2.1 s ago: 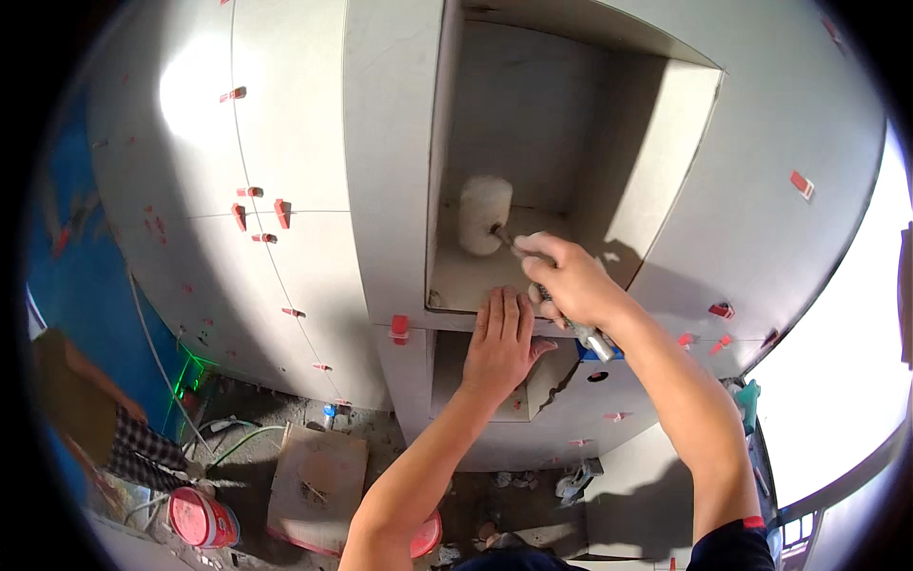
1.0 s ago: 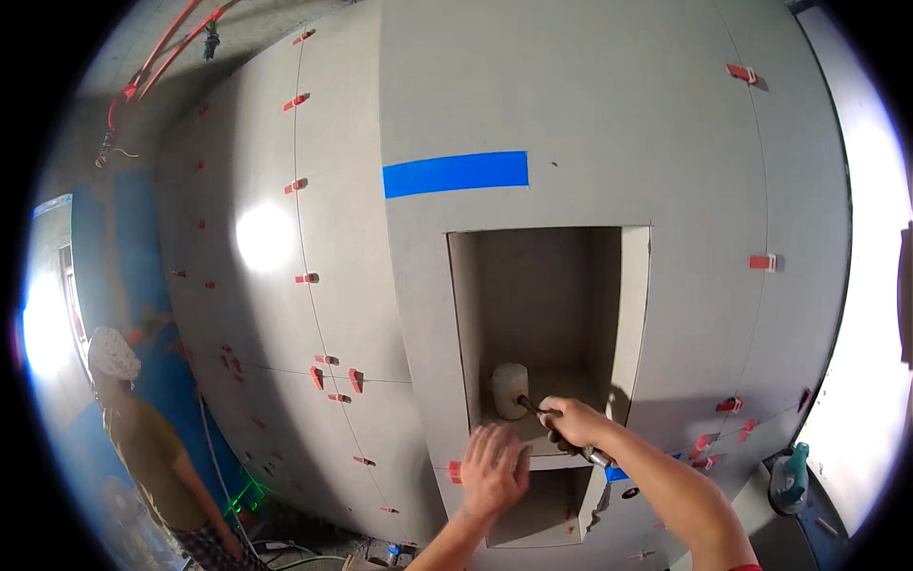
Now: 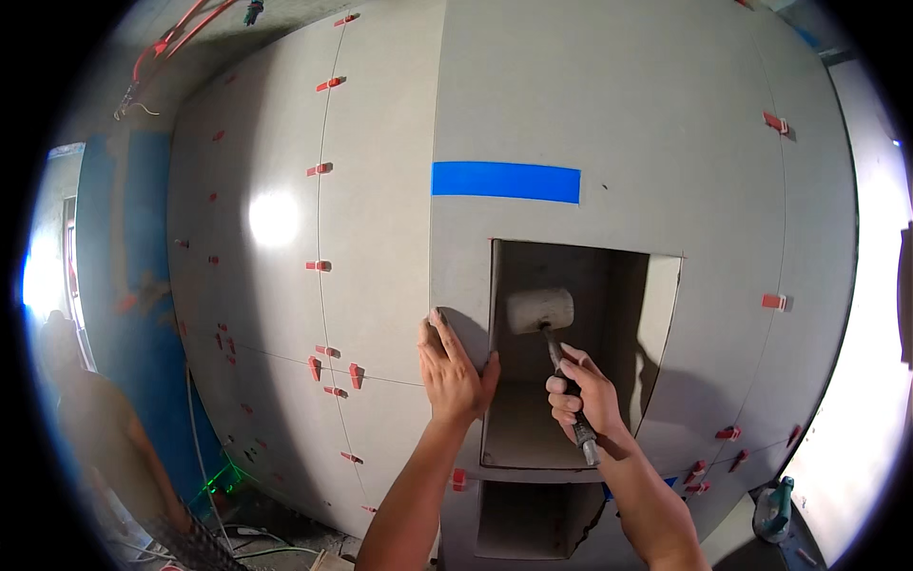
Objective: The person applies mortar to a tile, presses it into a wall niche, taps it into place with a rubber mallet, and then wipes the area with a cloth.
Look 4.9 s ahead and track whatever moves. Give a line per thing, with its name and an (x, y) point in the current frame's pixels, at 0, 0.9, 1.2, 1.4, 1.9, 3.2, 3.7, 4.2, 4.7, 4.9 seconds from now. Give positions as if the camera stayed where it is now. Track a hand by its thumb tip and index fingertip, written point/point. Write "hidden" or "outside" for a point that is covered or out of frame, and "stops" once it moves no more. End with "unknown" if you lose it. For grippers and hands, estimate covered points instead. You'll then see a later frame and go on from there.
white rubber mallet: (539, 310) outside outside outside outside outside outside (801, 551) stops
grey-green cloth: hidden hidden outside outside outside outside (480, 529) (459, 521) (469, 546) (484, 548)
left hand: (490, 354)/(432, 313) (417, 544)/(419, 545) outside outside (448, 454)/(440, 455) outside (486, 540)/(476, 527) (446, 520)/(438, 515) (465, 554)/(464, 530) (478, 551)/(472, 530)
right hand: (569, 363)/(562, 347) outside outside outside outside outside outside unknown

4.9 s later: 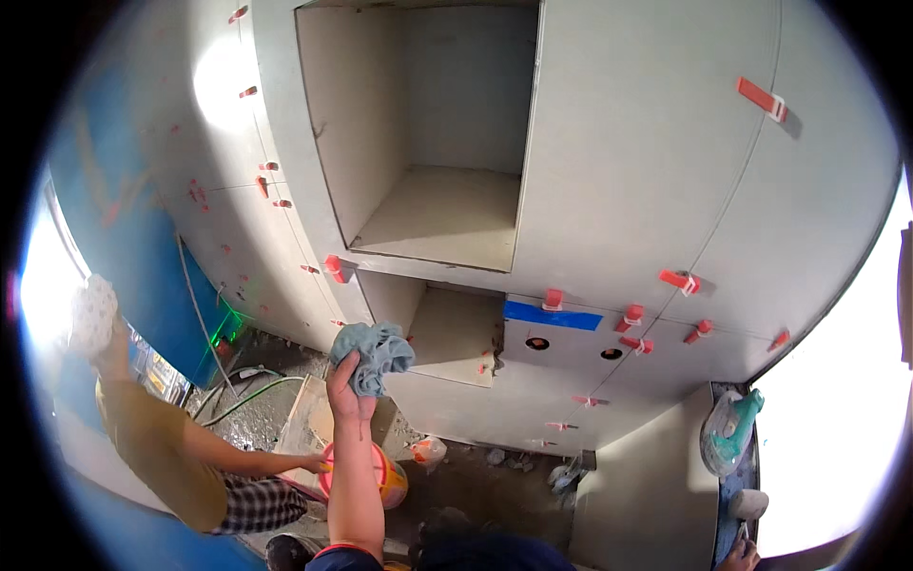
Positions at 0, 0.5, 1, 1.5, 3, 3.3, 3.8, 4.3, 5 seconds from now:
grey-green cloth: (374, 354) (422, 331) (492, 353) (480, 395) (425, 346) (431, 344) (431, 344) (433, 343) (483, 361)
left hand: (354, 354)/(356, 329) (431, 332)/(419, 319) (509, 370)/(508, 347) (492, 392)/(487, 383) (449, 365)/(443, 348) (474, 381)/(474, 368) (488, 378)/(491, 371) (464, 362)/(454, 341) (497, 390)/(500, 377)
right hand: (741, 538)/(748, 536) (691, 504)/(690, 504) (621, 536)/(621, 538) (593, 525)/(597, 529) (549, 551)/(554, 556) (537, 564)/(541, 568) outside outside (522, 563)/(527, 568)

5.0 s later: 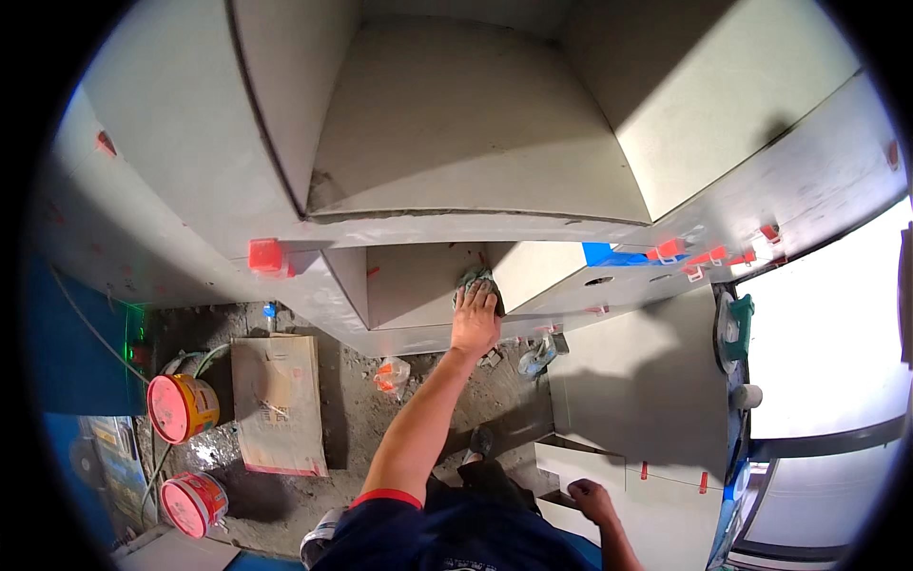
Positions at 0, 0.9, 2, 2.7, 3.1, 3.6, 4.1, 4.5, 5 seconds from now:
grey-green cloth: (478, 290) (465, 346) (492, 329) (486, 330) (386, 333) (429, 335) (455, 344) (487, 213) (482, 206)
left hand: (494, 317)/(493, 300) (472, 362)/(467, 346) (491, 315)/(480, 323) (496, 309)/(476, 322) (392, 315)/(378, 328) (446, 315)/(425, 330) (466, 338)/(445, 337) (469, 195)/(463, 191) (531, 130)/(521, 124)
right hand: (571, 489)/(571, 490) (550, 460)/(553, 459) (642, 410)/(642, 414) (634, 390)/(636, 393) (623, 393)/(624, 394) (630, 387)/(633, 389) (627, 417)/(632, 419) (625, 418)/(632, 425) (642, 441)/(646, 449)

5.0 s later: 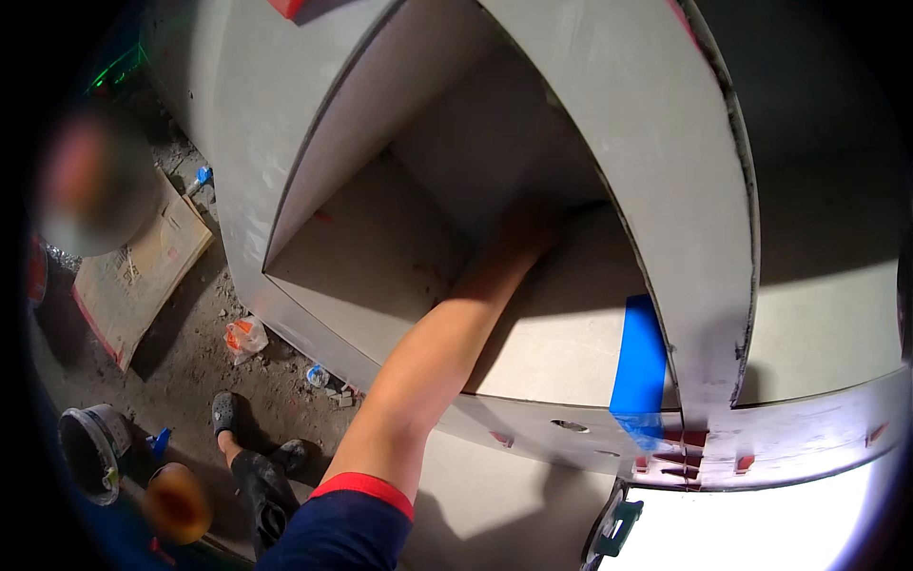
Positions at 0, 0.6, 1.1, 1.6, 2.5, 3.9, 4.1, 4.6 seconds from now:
grey-green cloth: (475, 245) (480, 229) (571, 233) (432, 355) (323, 241) hidden hidden hidden
left hand: (571, 218)/(564, 206) (530, 183)/(529, 183) (591, 201)/(603, 195) (420, 324)/(429, 317) (405, 281)/(415, 261) (386, 273)/(388, 251) (378, 232)/(380, 210) (391, 259)/(398, 243)
right hand: outside (464, 569)/outside outside (443, 563)/(444, 563) outside (405, 570)/outside outside (398, 570)/outside

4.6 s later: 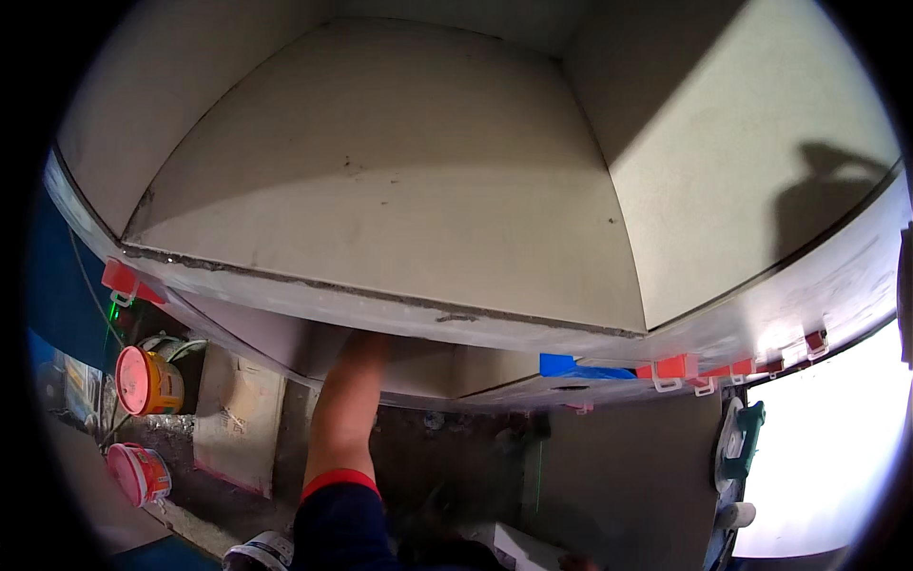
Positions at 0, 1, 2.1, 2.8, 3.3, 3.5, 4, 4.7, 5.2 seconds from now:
grey-green cloth: hidden (433, 374) (428, 209) (209, 147) (531, 111) (497, 106) (333, 74) (480, 87) (581, 117)
left hand: (423, 300)/(423, 284) (443, 390)/(450, 376) (198, 421)/(229, 425) (209, 408)/(235, 415) (230, 413)/(249, 421) (218, 412)/(239, 419) (229, 400)/(251, 407) (227, 439)/(242, 432) (238, 391)/(256, 386)
right hand: (565, 560)/(564, 563) (544, 536)/(547, 526) (334, 254)/(404, 216) (225, 220)/(248, 163) (529, 73)/(531, 80) (513, 77)/(519, 83) (340, 86)/(348, 77) (501, 71)/(512, 77) (551, 43)/(562, 44)

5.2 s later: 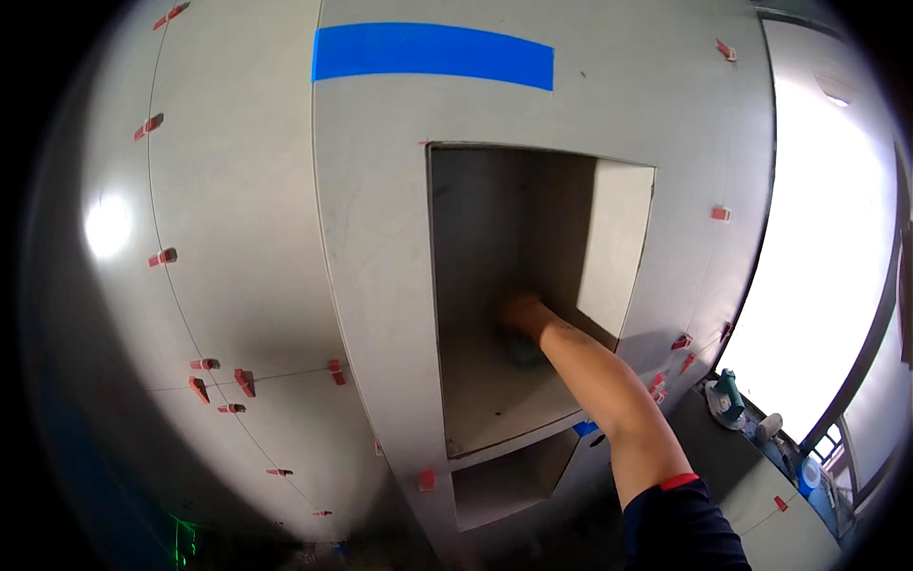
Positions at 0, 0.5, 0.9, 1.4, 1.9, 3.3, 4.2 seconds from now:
grey-green cloth: (519, 340) (487, 207) (458, 207) (420, 207) (379, 210) (525, 197) (551, 207)
left hand: outside (395, 568)/(402, 563) (394, 569)/(400, 564) outside outside outside outside
right hand: (484, 306)/(486, 299) (476, 232)/(486, 206) (474, 193)/(487, 175) (438, 219)/(446, 199) (405, 168)/(398, 173) (550, 168)/(537, 166) (568, 171)/(566, 156)

